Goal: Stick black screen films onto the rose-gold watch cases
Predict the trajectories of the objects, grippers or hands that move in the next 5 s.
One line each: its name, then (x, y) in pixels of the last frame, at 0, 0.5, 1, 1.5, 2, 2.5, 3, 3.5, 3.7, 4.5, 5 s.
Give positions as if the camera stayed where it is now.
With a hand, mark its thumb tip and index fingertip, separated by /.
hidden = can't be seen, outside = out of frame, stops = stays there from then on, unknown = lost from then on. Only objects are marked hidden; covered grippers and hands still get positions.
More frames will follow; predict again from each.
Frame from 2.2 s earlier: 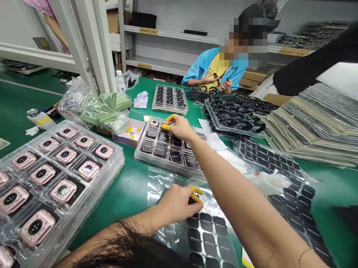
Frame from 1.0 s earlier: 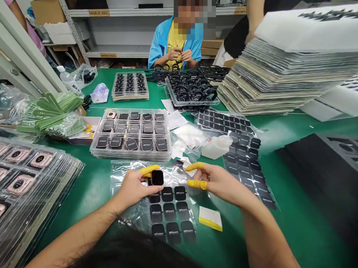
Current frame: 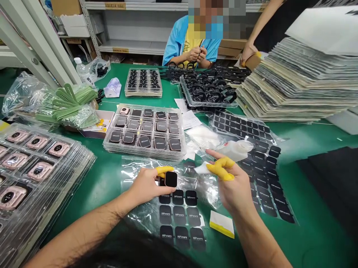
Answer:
rose-gold watch case: (171, 179) (161, 182) (169, 178) (162, 180) (169, 177) (172, 184) (177, 193) (179, 198) (179, 196) (170, 180) (171, 180)
small white wipe: (202, 168) (167, 186) (174, 182) (172, 184) (185, 174) hidden hidden hidden hidden hidden hidden
small sheet of black screen films: (180, 216) (180, 216) (180, 216) (180, 216) (180, 216) (180, 216) (180, 210) (182, 206) (178, 202) stops
black screen film with logo: hidden hidden hidden hidden hidden hidden hidden (181, 175) (187, 169) (172, 178) (177, 180)
left hand: (174, 190)/(173, 171) (170, 192)/(174, 178) (170, 190)/(174, 172) (170, 190)/(173, 174) (172, 188)/(171, 171) (176, 191)/(176, 177) (173, 199)/(182, 197) (182, 210)/(185, 193) (180, 205)/(182, 186) (173, 190)/(174, 174) (171, 190)/(174, 172)
right hand: (203, 163)/(208, 172) (174, 182)/(165, 183) (178, 176)/(169, 176) (172, 177)/(165, 177) (178, 170)/(175, 172) (193, 173)/(184, 163) (185, 180)/(177, 174) (189, 173)/(183, 173) (195, 167)/(193, 170) (175, 179)/(176, 178) (178, 176)/(179, 177)

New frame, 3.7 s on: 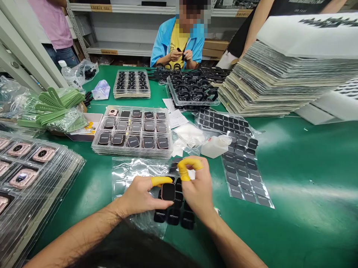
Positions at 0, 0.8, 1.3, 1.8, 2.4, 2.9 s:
rose-gold watch case: (168, 192) (160, 177) stops
black screen film with logo: (174, 165) (158, 175) (161, 177) (158, 178) stops
left hand: (170, 200)/(171, 182) (163, 187)/(164, 172) stops
right hand: (181, 163)/(180, 166) (162, 176)/(165, 175) (164, 173)/(167, 174) (160, 176)/(164, 175) stops

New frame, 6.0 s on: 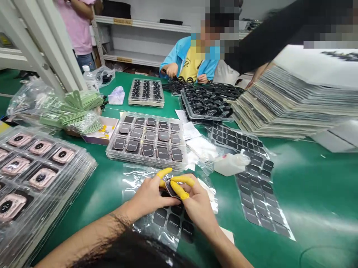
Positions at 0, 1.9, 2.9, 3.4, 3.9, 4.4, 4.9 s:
rose-gold watch case: (171, 188) (168, 186) (161, 188) (168, 184) (164, 178) (163, 177) (170, 188)
small white wipe: (209, 193) (201, 190) (168, 190) (196, 176) (200, 177) stops
small sheet of black screen films: (175, 216) (175, 216) (175, 216) (175, 216) (175, 194) (182, 213) (182, 213)
black screen film with logo: hidden (192, 210) (192, 210) (192, 210) (190, 182) (204, 176) (177, 190)
left hand: (180, 204)/(171, 170) (178, 202)/(173, 179) (174, 201)/(174, 183) (176, 196)/(172, 178) (171, 187)/(165, 171) (172, 189)/(166, 171) (174, 200)/(176, 183)
right hand: (170, 184)/(171, 182) (200, 183)/(201, 181) (175, 183)/(175, 189) (198, 172)/(196, 171) (187, 177)/(188, 173) (203, 177)/(204, 180) (178, 190)/(182, 190)

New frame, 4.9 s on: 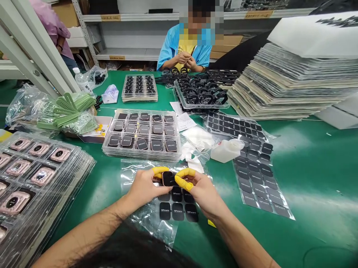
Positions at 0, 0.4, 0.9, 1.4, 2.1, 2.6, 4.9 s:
rose-gold watch case: (167, 179) (170, 181) (170, 182) (171, 181) (169, 183) (180, 160) hidden
black screen film with logo: (170, 179) (171, 181) (170, 182) (170, 181) (169, 183) (178, 159) hidden
clear plastic tray of watch cases: (144, 130) (144, 130) (144, 130) (144, 130) (144, 130) (144, 130) (140, 108)
right hand: (170, 179)/(176, 179) (168, 178)/(176, 178) (165, 182)/(175, 179) (165, 181)/(175, 180) (164, 186)/(171, 164) (174, 159)/(180, 153) (159, 86)/(160, 87)

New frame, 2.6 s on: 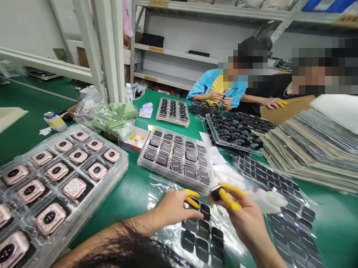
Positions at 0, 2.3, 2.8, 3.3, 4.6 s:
clear plastic tray of watch cases: (177, 154) (179, 129) (175, 126) stops
left hand: (202, 222)/(199, 198) (195, 213)/(201, 203) (195, 212)/(201, 203) (194, 212)/(199, 205) (194, 214)/(201, 206)
right hand: (212, 191)/(214, 186) (204, 116)/(202, 116) (181, 142)/(179, 141) (172, 135)/(171, 135) (167, 139)/(170, 136)

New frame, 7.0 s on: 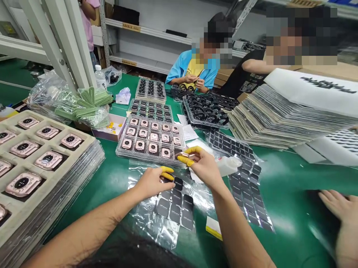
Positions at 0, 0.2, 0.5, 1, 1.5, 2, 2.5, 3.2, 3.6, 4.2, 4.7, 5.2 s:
rose-gold watch case: (180, 155) (177, 176) (169, 180) (169, 180) (168, 181) (165, 181) (172, 182) (168, 173) (170, 179) (171, 182) stops
small white wipe: (195, 176) (195, 176) (195, 176) (186, 178) (175, 180) (169, 183) (192, 166) stops
small sheet of black screen films: (176, 203) (176, 203) (176, 203) (176, 203) (176, 203) (176, 203) (176, 203) (193, 192) (194, 196) stops
black screen film with logo: hidden hidden hidden hidden hidden hidden hidden (184, 178) (186, 176) (174, 181) stops
right hand: (175, 157)/(182, 156) (174, 172)/(178, 171) (169, 176)/(171, 177) unknown

